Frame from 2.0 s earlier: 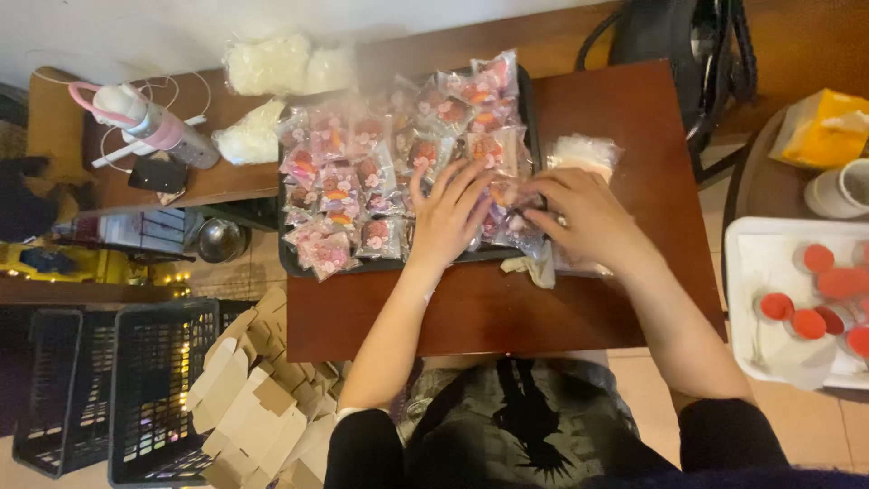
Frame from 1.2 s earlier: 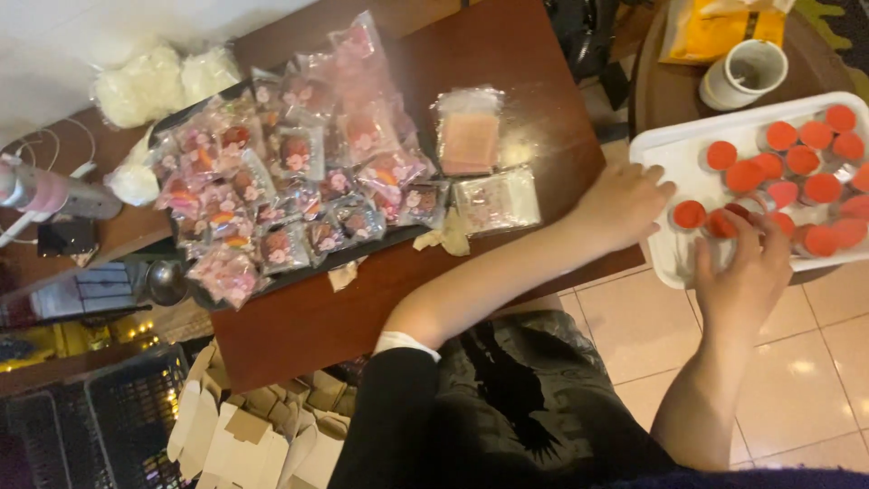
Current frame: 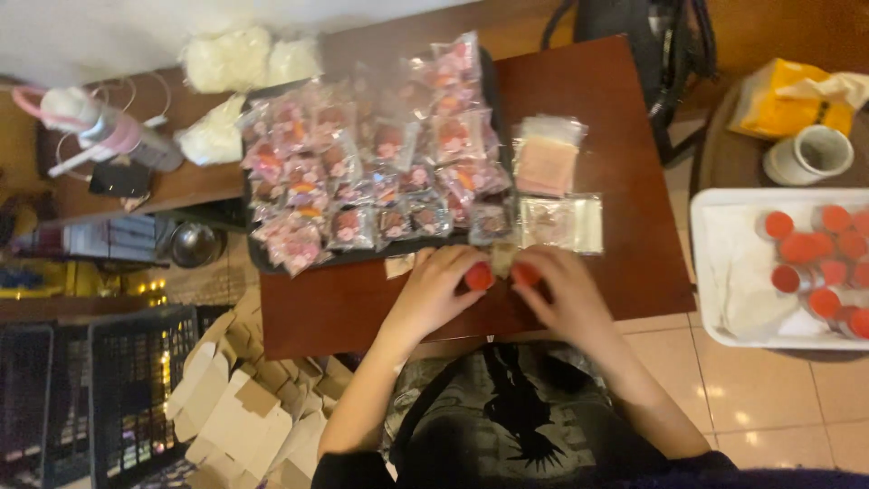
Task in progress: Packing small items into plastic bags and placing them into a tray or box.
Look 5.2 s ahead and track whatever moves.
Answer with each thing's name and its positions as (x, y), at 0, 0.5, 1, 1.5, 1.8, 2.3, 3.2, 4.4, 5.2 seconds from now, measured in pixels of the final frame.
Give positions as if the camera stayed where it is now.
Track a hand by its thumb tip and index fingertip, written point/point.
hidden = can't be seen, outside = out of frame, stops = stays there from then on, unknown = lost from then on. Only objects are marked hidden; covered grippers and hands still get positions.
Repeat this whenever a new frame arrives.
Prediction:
red tealight candle: (478, 277) (453, 269) (374, 327) stops
red tealight candle: (525, 274) (415, 304) stops
red tealight candle: (778, 225) (778, 225) (778, 225) (717, 166) (637, 194) (438, 265) (294, 352) (341, 305) (341, 305)
red tealight candle: (797, 249) (797, 249) (797, 249) (751, 190) (727, 161) (484, 250) (339, 327) (346, 237) (371, 234)
crumpled tissue: (502, 258) (502, 258) (502, 258) (502, 258) (502, 258) hidden hidden (397, 220) (412, 211)
left hand: (482, 295)/(488, 253) (457, 288)/(457, 242) (654, 211)/(674, 190) (699, 181)/(722, 156) (691, 187)/(711, 168) (482, 280)/(481, 230) (351, 340)/(335, 307) (395, 241)/(361, 217) (401, 244)/(380, 221)
right hand: (522, 279)/(524, 249) (509, 304)/(506, 267) (730, 226)/(754, 204) (709, 194)/(727, 170) (710, 199)/(754, 169) (510, 265)/(507, 228) (387, 318)/(368, 298) (404, 232)/(375, 206) (403, 222)/(388, 204)

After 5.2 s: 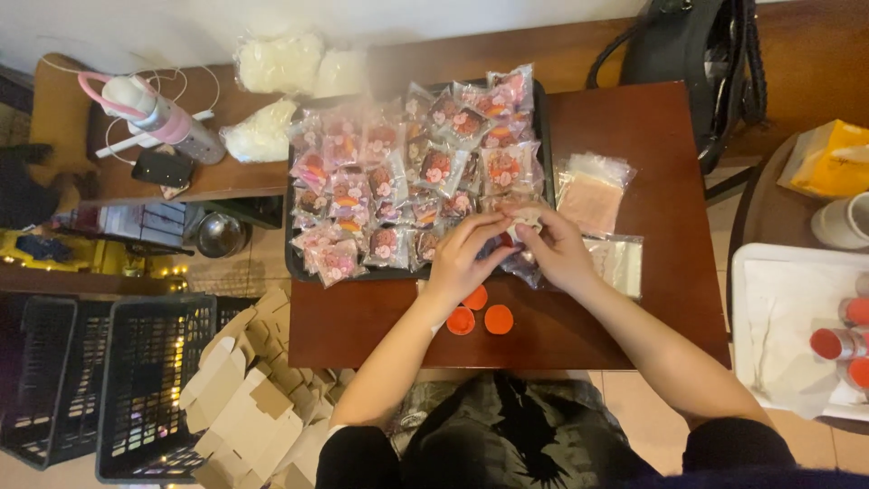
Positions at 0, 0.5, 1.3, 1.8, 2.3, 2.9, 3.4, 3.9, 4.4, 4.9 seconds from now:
red tealight candle: (498, 319) (498, 319) (498, 319) (498, 319) (498, 319) hidden hidden (511, 298) (516, 226) (507, 216)
red tealight candle: (513, 234) (516, 239) hidden hidden (498, 233) (526, 265) (554, 297) stops
crumpled tissue: (525, 220) (528, 221) (515, 246) (523, 243) (533, 243) (548, 199) (544, 197) (537, 199) (524, 209) (519, 213)
left hand: (514, 249)/(506, 223) (516, 252)/(510, 229) (497, 245)/(506, 231) (505, 248)/(512, 233) (503, 246)/(498, 223) (546, 309)/(545, 287) (549, 323)/(532, 292) (513, 314)/(521, 281) (531, 241)/(509, 207) (520, 234)/(495, 203)
right hand: (517, 228)/(506, 207) (525, 232)/(517, 214) (511, 262)/(503, 230) (520, 251)/(507, 236) (527, 238)/(515, 226) (543, 209)/(539, 192) (542, 205)/(540, 190) (535, 208)/(535, 186) (529, 220)/(510, 201) (526, 230)/(510, 201)

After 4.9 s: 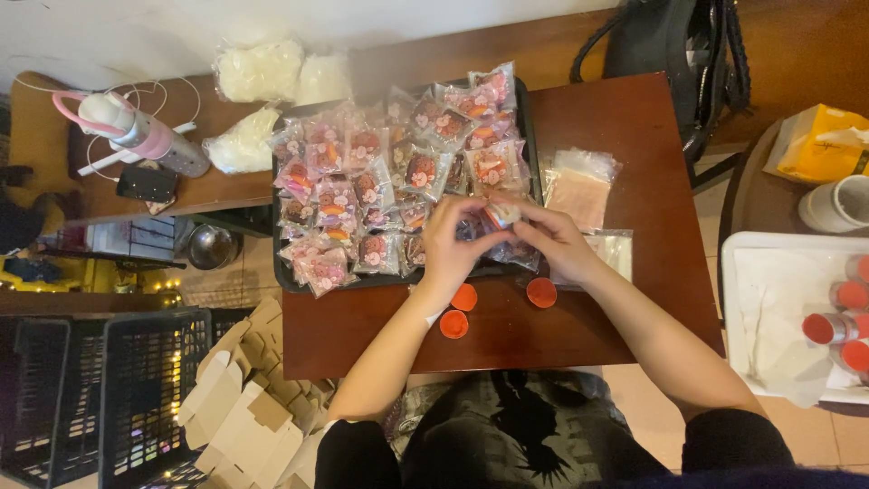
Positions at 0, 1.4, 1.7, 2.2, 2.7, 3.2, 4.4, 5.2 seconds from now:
red tealight candle: (494, 216) (515, 233) (520, 236) (542, 280) (539, 290) stops
red tealight candle: (463, 297) (463, 297) (463, 297) (463, 297) (463, 297) (477, 297) (511, 226) (503, 228)
crumpled tissue: (506, 212) (525, 215) (522, 208) (556, 189) (565, 177) (549, 190) (529, 220) (516, 228)
left hand: (508, 233)/(482, 204) (522, 248)/(493, 222) (528, 254)/(506, 225) (550, 290)/(553, 260) (526, 291)/(513, 247) (475, 310)/(459, 288) (512, 236)/(503, 217) (512, 238)/(496, 214)
right hand: (514, 229)/(496, 201) (525, 222)/(519, 208) (524, 216)/(518, 201) (552, 194)/(549, 180) (567, 182)/(565, 168) (542, 193)/(543, 177) (520, 227)/(506, 200) (511, 236)/(497, 207)

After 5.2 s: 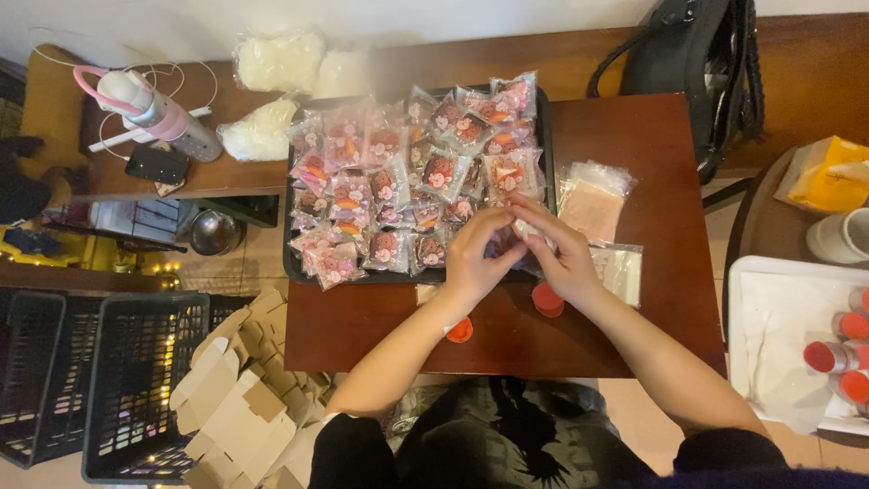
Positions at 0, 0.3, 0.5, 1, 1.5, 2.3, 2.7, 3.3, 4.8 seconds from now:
red tealight candle: (459, 330) (459, 330) (459, 330) (459, 330) (482, 296) (522, 237) (516, 234) (522, 231) (522, 244)
red tealight candle: (520, 230) (526, 234) (534, 236) (511, 258) (511, 306) (502, 303) stops
crumpled tissue: (531, 231) (537, 234) (550, 228) (562, 218) (566, 220) (554, 206) (531, 235) (541, 227) (564, 160)
left hand: (525, 241)/(512, 216) (530, 243)/(516, 216) (537, 255)/(525, 222) (517, 278)/(516, 240) (502, 322)/(500, 289) (524, 266)/(527, 233) (517, 251)/(513, 222) (513, 247)/(519, 226) (534, 259)/(527, 225)
right hand: (526, 239)/(513, 209) (535, 234)/(519, 218) (545, 225)/(529, 213) (559, 213)/(548, 201) (560, 213)/(549, 204) (557, 206)/(548, 181) (529, 237)/(509, 210) (539, 227)/(519, 207) (559, 141)/(560, 127)

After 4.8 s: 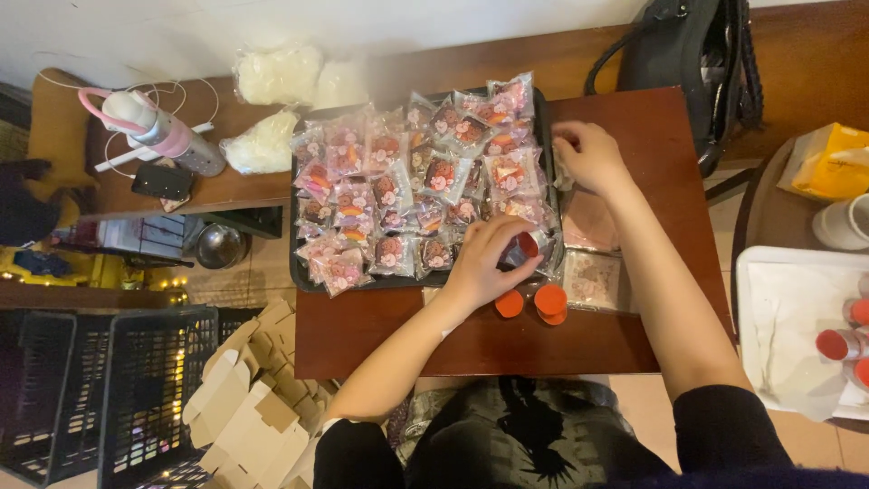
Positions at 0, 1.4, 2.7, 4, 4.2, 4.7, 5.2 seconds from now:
stack of pink plastic bags: (589, 217) (600, 197) (626, 188) (620, 206) (627, 210) (629, 220) (633, 221)
right hand: (557, 142)/(558, 128) (584, 222)/(585, 189) (557, 200)/(570, 147) (598, 227)/(598, 196) (599, 226)/(598, 191) (619, 180)/(612, 165) (622, 170)/(618, 158)

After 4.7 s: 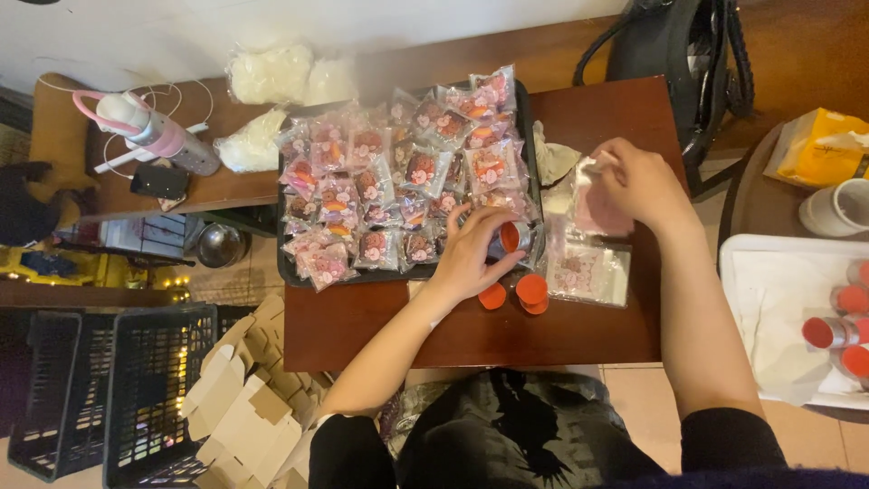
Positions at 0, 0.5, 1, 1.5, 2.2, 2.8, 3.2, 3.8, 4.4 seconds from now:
red tealight candle: (513, 236) (514, 236) (579, 224) (591, 223) (587, 211) (513, 206) (510, 208) (524, 217) (539, 190)
small clear plastic bag: (597, 197) (603, 196) (596, 186) (586, 185) (587, 182) (516, 179) (506, 183) (502, 204) (501, 198)
left hand: (521, 256)/(513, 217) (522, 255)/(513, 215) (588, 241)/(583, 194) (600, 237)/(587, 202) (596, 228)/(581, 205) (513, 219)/(512, 184) (514, 221)/(506, 186) (503, 214)/(502, 195) (500, 220)/(471, 167)
right hand: (606, 170)/(599, 156) (608, 161)/(604, 149) (586, 172)/(591, 146) (598, 159)/(614, 140) (660, 123)/(676, 102) (513, 228)/(512, 173) (515, 230)/(512, 186) (525, 234)/(515, 194) (534, 208)/(538, 167)

